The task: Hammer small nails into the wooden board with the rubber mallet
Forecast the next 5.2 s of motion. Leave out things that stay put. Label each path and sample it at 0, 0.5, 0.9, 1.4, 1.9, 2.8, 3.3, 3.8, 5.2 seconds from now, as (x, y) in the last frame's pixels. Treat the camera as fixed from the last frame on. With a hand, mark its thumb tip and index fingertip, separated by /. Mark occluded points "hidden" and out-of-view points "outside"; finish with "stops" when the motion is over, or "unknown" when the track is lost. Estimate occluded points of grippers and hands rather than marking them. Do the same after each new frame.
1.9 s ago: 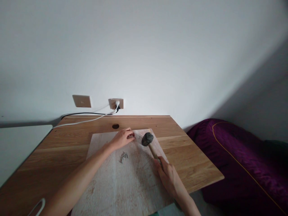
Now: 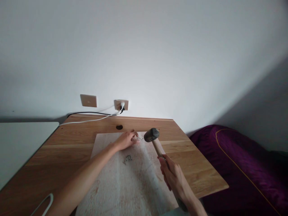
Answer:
black rubber mallet with wooden handle: (157, 148) (155, 148) (149, 147) (154, 156) stops
small metal nail: hidden hidden hidden hidden (130, 157) (130, 149) (131, 144) (131, 138) (133, 139)
left hand: (139, 141)/(138, 139) (137, 139)/(138, 141) (140, 149)/(140, 129) (129, 151)/(133, 150) (127, 156)/(128, 156) (126, 148)/(131, 147) (128, 144)/(132, 145) (132, 137)/(132, 137) (131, 140)/(131, 140)
right hand: (160, 157)/(157, 161) (159, 157)/(156, 162) (152, 153)/(150, 159) (158, 164)/(155, 169) stops

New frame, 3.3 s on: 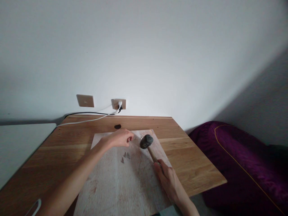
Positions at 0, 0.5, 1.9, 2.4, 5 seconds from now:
small metal nail: (130, 143) (129, 137) (131, 138) stops
left hand: (126, 143)/(130, 143) (130, 136)/(130, 136) (129, 139)/(129, 139) (131, 139)/(130, 139) (129, 143)/(129, 137)

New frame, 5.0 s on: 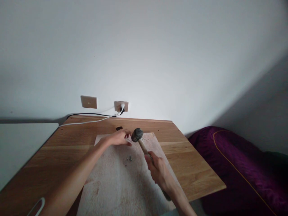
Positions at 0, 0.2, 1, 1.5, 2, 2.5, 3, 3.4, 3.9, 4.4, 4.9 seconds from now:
black rubber mallet with wooden handle: hidden (149, 157) (143, 150) (151, 157) stops
small metal nail: hidden hidden hidden hidden (130, 158) (125, 141) (127, 137) (127, 139) (127, 141) stops
left hand: (131, 145)/(130, 139) (132, 142)/(130, 142) (123, 142)/(124, 141) (124, 155)/(131, 155) (126, 158)/(129, 159) (121, 141)/(125, 141) (126, 138)/(127, 139) (126, 140)/(127, 140) (126, 142)/(125, 141) stops

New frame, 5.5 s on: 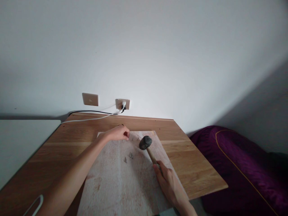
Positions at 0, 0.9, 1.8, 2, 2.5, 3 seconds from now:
black rubber mallet with wooden handle: (151, 155) (151, 156) (145, 155) (146, 155) (136, 146) (143, 155)
right hand: (155, 164)/(153, 163) (155, 164)/(153, 165) (148, 161)/(147, 167) (149, 162)/(148, 168) (139, 152)/(138, 157) (147, 161)/(146, 167)

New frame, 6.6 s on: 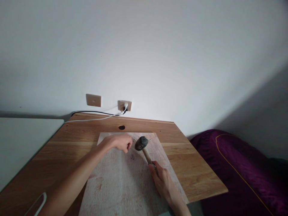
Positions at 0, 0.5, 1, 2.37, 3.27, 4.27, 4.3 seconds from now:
small metal nail: (127, 151) (126, 135) (125, 140) stops
left hand: (124, 151)/(127, 152) (124, 136)/(126, 136) (123, 141)/(124, 140) (123, 141)/(122, 143) (126, 141)/(127, 141) (124, 140)/(126, 140) (124, 140)/(127, 139)

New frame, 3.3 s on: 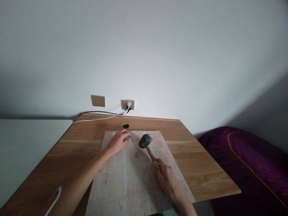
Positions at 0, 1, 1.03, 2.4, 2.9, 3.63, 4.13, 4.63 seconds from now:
black rubber mallet with wooden handle: (151, 154) (151, 154) (151, 154) (136, 145) (140, 142) (153, 154) stops
small metal nail: hidden hidden hidden hidden hidden hidden (139, 155) (123, 135)
left hand: (130, 139)/(130, 138) (128, 138)/(130, 138) (128, 138)/(130, 137) (129, 141)/(130, 128) (129, 142)/(130, 128) (130, 150)/(141, 146) (137, 155)/(138, 157) (123, 136)/(126, 135)
right hand: (154, 160)/(151, 164) (154, 161)/(152, 164) (154, 161)/(151, 164) (137, 151)/(136, 155) (142, 151)/(140, 153) (156, 162)/(153, 164) (156, 162)/(154, 162) (156, 163)/(153, 162)

